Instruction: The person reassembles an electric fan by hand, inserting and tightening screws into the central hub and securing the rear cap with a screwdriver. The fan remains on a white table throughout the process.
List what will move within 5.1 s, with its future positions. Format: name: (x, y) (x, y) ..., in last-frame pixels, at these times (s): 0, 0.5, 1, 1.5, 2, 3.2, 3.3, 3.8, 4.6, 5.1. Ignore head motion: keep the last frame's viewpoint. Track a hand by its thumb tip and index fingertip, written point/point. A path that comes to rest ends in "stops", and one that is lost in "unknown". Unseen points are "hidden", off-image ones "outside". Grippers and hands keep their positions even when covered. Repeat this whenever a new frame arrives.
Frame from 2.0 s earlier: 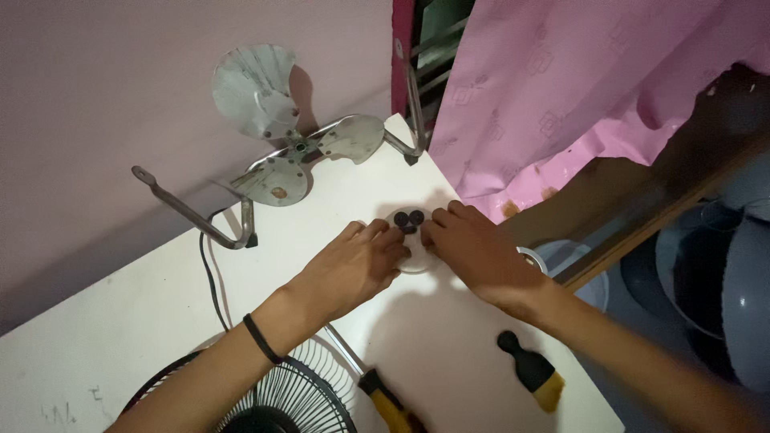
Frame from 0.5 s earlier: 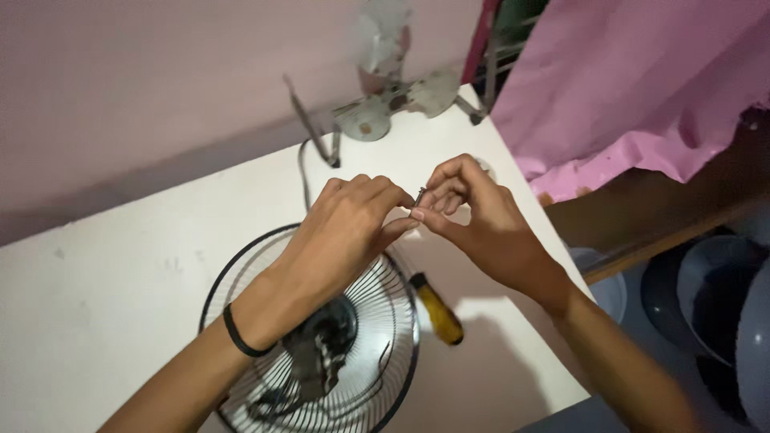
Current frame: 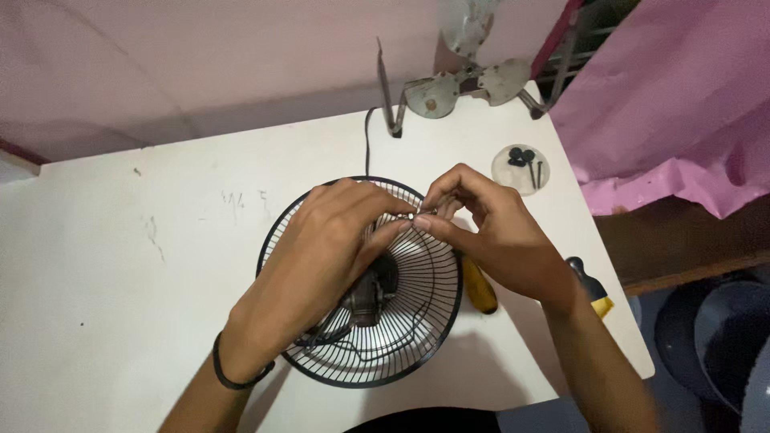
long metal screw: (421, 214) (395, 233) (382, 231) (381, 238) (380, 239) (380, 239) (380, 237) (383, 238) stops
small metal nut: (409, 216) (385, 237) (376, 232) (375, 238) (374, 240) (375, 239) (375, 238) (375, 239) stops
left hand: (407, 233)/(403, 210) (380, 254)/(378, 234) (379, 256)/(374, 225) (377, 257)/(369, 227) stops
right hand: (420, 226)/(425, 209) (404, 243)/(404, 232) (398, 244)/(400, 227) (395, 245)/(391, 232) (394, 247)/(390, 237) (392, 250)/(394, 234) (391, 249)/(393, 234) (392, 250)/(394, 233) (394, 252)/(392, 233) (397, 254)/(397, 238)

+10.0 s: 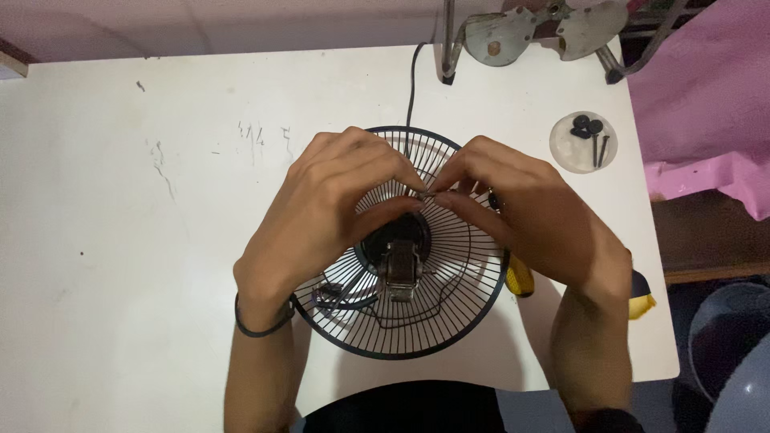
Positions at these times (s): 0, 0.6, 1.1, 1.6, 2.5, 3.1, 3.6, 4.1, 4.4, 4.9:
long metal screw: (431, 194) (429, 193) (428, 192) (430, 196) (430, 193) (440, 194) (450, 238) (422, 318) (411, 324) (415, 324)
small metal nut: (421, 195) (420, 195) (421, 194) (421, 197) (420, 193) (425, 197) (436, 239) (411, 322) (399, 327) (390, 323)
left hand: (414, 217)/(415, 184) (412, 217)/(414, 183) (411, 218)/(413, 182) (412, 220)/(414, 187) (415, 218)/(417, 183) (430, 213)/(417, 189) (440, 254)/(431, 230) (414, 335)/(406, 309) (397, 347)/(387, 317) (390, 337)/(377, 318)
right hand: (440, 207)/(438, 186) (438, 207)/(438, 184) (441, 203)/(438, 189) (438, 210)/(441, 186) (438, 210)/(436, 189) (441, 209)/(443, 189) (471, 252)/(474, 234) (441, 322)/(439, 309) (432, 334)/(433, 318) (430, 333)/(443, 321)

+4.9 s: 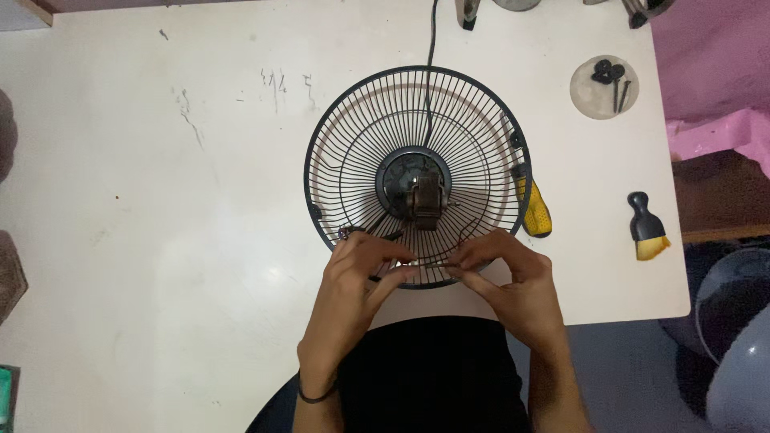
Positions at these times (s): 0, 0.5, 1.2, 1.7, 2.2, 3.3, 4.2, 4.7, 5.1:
long metal screw: (438, 266) (455, 231) (451, 232) (451, 234) (448, 233) (441, 236) stops
small metal nut: (415, 263) (407, 231) (421, 237) (422, 238) (421, 238) (418, 233) stops
left hand: (415, 276)/(402, 259) (406, 241)/(399, 227) (417, 255)/(416, 240) (422, 259)/(418, 244) (416, 255)/(413, 240) (416, 242)/(414, 229) (413, 239)/(411, 225) (411, 236)/(409, 225) (407, 235)/(409, 223)
right hand: (453, 275)/(466, 263) (469, 236)/(479, 227) (457, 238)/(469, 225) (458, 237)/(466, 225) (458, 237)/(461, 230) (456, 240)/(461, 232) stops

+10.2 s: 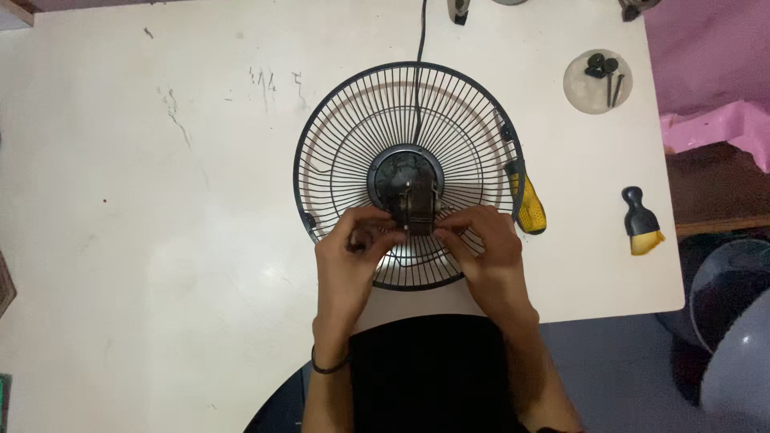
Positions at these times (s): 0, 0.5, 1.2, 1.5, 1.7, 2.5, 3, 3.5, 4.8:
right hand: (438, 235)/(442, 225) (439, 235)/(443, 225) (439, 237)/(443, 227) (437, 236)/(441, 226) (438, 236)/(442, 226) (437, 237)/(443, 227) (439, 233)/(445, 223) (437, 235)/(445, 220) (512, 206)/(535, 177)

